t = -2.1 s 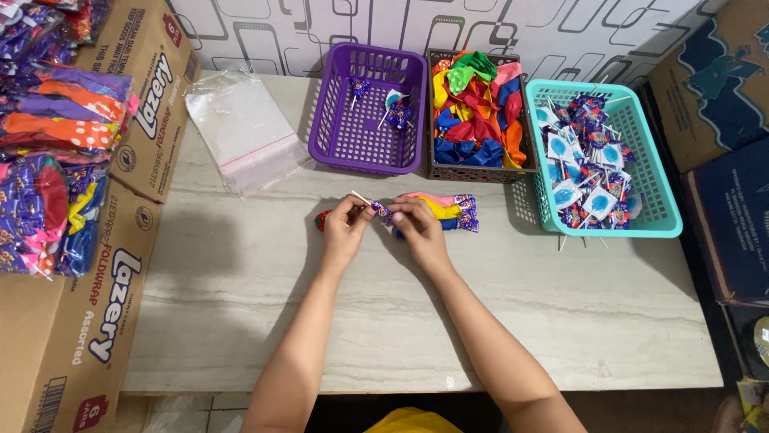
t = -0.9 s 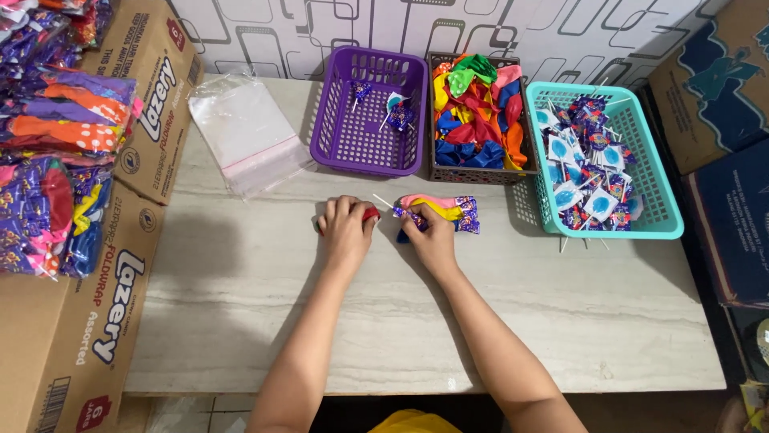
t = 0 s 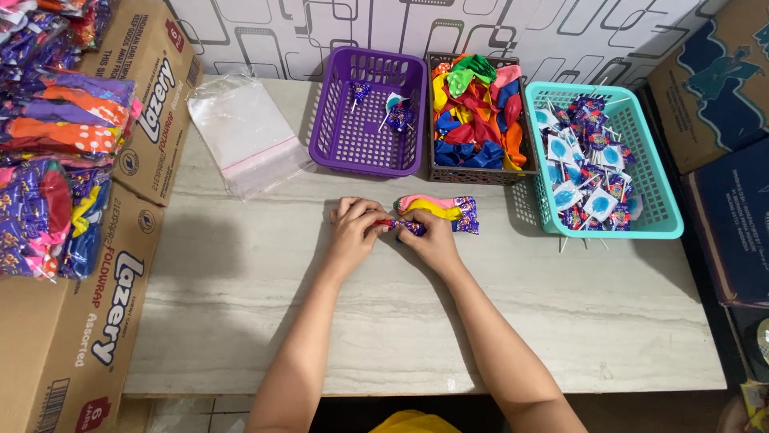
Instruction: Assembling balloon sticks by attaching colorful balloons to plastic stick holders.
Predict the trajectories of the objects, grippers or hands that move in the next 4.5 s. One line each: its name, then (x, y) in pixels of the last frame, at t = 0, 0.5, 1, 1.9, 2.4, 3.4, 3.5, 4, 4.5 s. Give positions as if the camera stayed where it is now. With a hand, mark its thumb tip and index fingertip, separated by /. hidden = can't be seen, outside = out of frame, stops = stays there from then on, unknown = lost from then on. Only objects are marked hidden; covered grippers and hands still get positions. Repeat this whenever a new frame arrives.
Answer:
red polka-dot balloon: (380, 223) (374, 209) (379, 191) (372, 191) (371, 188) (402, 191) stops
left hand: (390, 227)/(389, 222) (391, 218)/(377, 188) (389, 216)/(391, 211) (389, 214)/(392, 217) (391, 215)/(397, 204) (397, 234)/(393, 197) (395, 232)/(390, 203) (395, 226)/(393, 212) (395, 229)/(390, 210)
right hand: (397, 227)/(401, 222) (394, 219)/(390, 202) (405, 211)/(396, 207) (402, 211)/(395, 208) (402, 211)/(404, 205) (411, 205)/(409, 207) (412, 205)/(411, 208) (403, 214)/(407, 210) (407, 211)/(408, 208)

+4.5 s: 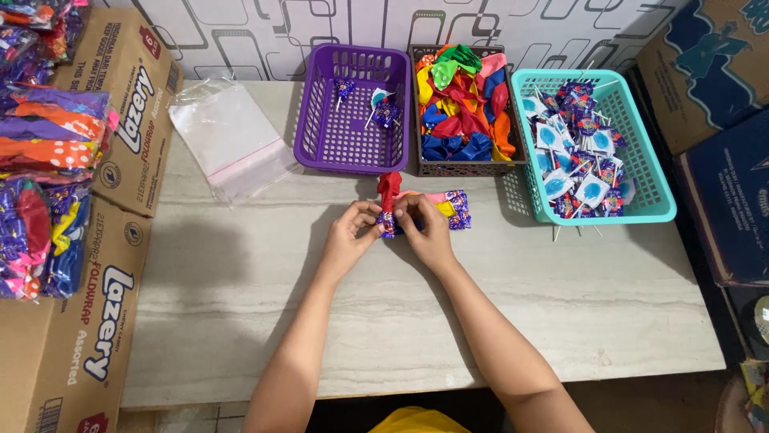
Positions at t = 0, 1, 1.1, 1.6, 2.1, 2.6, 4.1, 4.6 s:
red polka-dot balloon: (389, 188) (389, 188) (390, 189) (367, 196) (358, 207) (361, 218) (407, 240) (407, 240)
purple-wrapped lollipop: (387, 224) (386, 223) (384, 223) (383, 226) (386, 230) (395, 224) (467, 229) (467, 229)
left hand: (385, 228)/(379, 208) (386, 225)/(379, 212) (386, 226)/(376, 210) (383, 229)/(372, 218) (349, 197)/(321, 171) (360, 207)/(363, 203) (444, 112)/(462, 103) (454, 97)/(458, 93)
right hand: (395, 209)/(397, 206) (394, 217)/(391, 221) (392, 216)/(389, 221) (387, 217)/(384, 218) (387, 226)/(383, 215) (394, 221)/(387, 211) (470, 134)/(466, 124) (488, 120)/(493, 111)

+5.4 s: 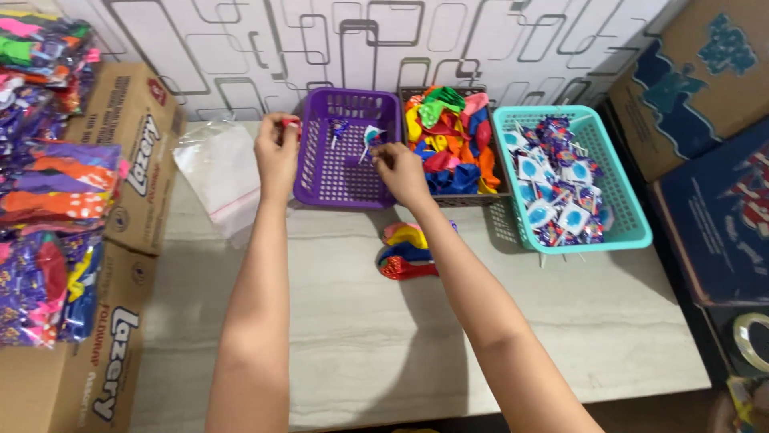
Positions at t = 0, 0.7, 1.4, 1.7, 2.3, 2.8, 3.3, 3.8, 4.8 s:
plain red balloon: (290, 123) (271, 135) (279, 148) (303, 178) hidden hidden (368, 254) (371, 252) (345, 222)
purple-wrapped lollipop: (338, 130) (338, 131) (337, 132) (352, 168) (391, 234) (385, 238) (382, 239) (387, 244) (395, 246)
left hand: (292, 126)/(294, 120) (266, 129)/(260, 123) (294, 139)/(286, 126) (318, 167)/(324, 161) (387, 239)/(381, 231) (381, 238)/(383, 229) (375, 240)/(379, 234) (379, 239)/(379, 231) (340, 224)/(331, 211)
right hand: (375, 160)/(373, 155) (351, 141)/(327, 123) (334, 131)/(340, 127) (348, 169)/(346, 162) (388, 240)/(397, 230) (390, 239)/(390, 235) (388, 249)/(388, 242) (384, 250)/(387, 237) (389, 251)/(389, 245)

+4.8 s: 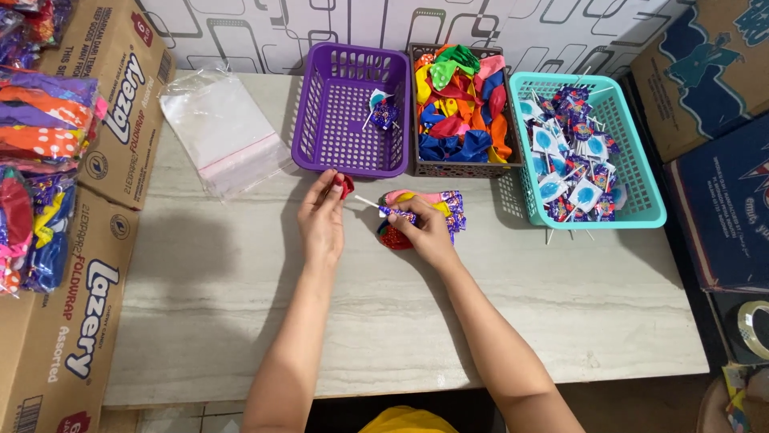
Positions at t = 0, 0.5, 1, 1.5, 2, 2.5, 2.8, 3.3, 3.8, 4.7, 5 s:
plain red balloon: (344, 185) (359, 188) (365, 186) (373, 184) (376, 188) (376, 187) (376, 186) (376, 178) (385, 175) stops
left hand: (338, 187)/(330, 172) (367, 193)/(357, 179) (378, 198)/(348, 183) (381, 199)/(380, 196) (382, 206)/(385, 202) (386, 210)/(392, 208) (386, 213)/(390, 208) (399, 222)/(389, 203) stops
right hand: (390, 218)/(390, 212) (384, 220)/(387, 211) (383, 215)/(386, 208) (389, 214)/(392, 208) (397, 212)/(394, 211) (393, 213)/(397, 194) (391, 218)/(398, 205) (399, 211)/(399, 200) stops

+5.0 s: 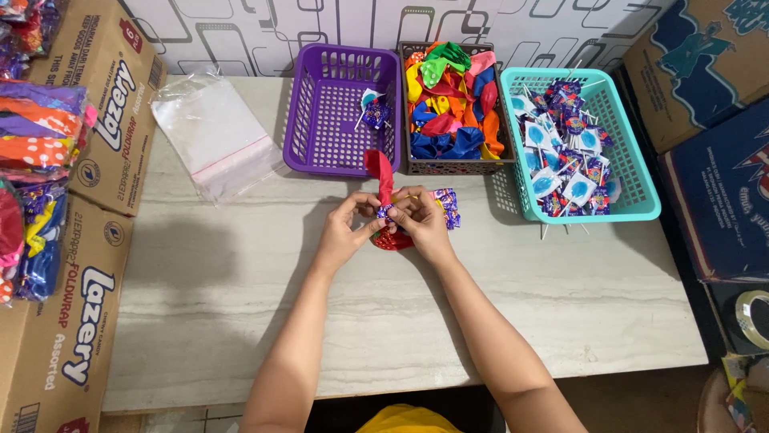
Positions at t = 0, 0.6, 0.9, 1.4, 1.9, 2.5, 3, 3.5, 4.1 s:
plain red balloon: (381, 171) (382, 174) (380, 174) (374, 173) (381, 175) (357, 196) (358, 207) (397, 215) (423, 220)
purple-wrapped lollipop: (383, 215) (386, 218) (384, 217) (384, 214) (389, 221) (394, 225) (389, 224) (444, 206) (453, 215)
left hand: (387, 221)/(379, 203) (387, 224)/(380, 210) (387, 223)/(379, 209) (386, 221)/(376, 207) (387, 224)/(380, 212) (338, 186)/(314, 160) (335, 187)/(347, 194) (384, 218)/(381, 204) (406, 207)/(398, 188)
right hand: (391, 210)/(395, 194) (392, 212)/(395, 208) (390, 211)/(393, 203) (389, 207)/(389, 196) (394, 207)/(392, 209) (390, 216)/(389, 207) (383, 222)/(380, 212) (437, 213)/(439, 193) (456, 239)/(469, 191)

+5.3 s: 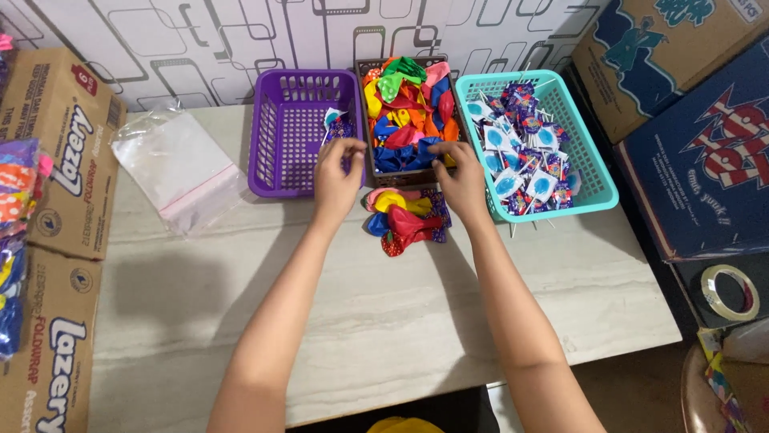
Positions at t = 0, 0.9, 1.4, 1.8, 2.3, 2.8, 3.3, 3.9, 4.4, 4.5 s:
orange balloon: hidden (412, 103) (419, 123) (401, 128) (299, 131) (252, 130) (260, 128) (270, 163) (307, 220) (313, 223)
purple-wrapped lollipop: (341, 127) (341, 127) (341, 127) (341, 127) (341, 127) (340, 127) (310, 114) (333, 165) (350, 229) (344, 230)
left hand: (362, 155)/(365, 148) (390, 119)/(397, 107) (413, 133)/(416, 123) (395, 124)/(399, 116) (279, 110)/(275, 103) (239, 112)/(237, 114) (247, 118)/(249, 115) (263, 153)/(269, 153) (298, 210)/(305, 212) (303, 217)/(310, 224)
right hand: (435, 160)/(430, 148) (424, 114)/(421, 111) (419, 124)/(423, 112) (398, 142)/(401, 124) (356, 155)/(357, 152) (338, 147)/(342, 147) (321, 133)/(309, 119) (329, 166)/(326, 154) (363, 218)/(350, 215) (360, 222)/(345, 214)

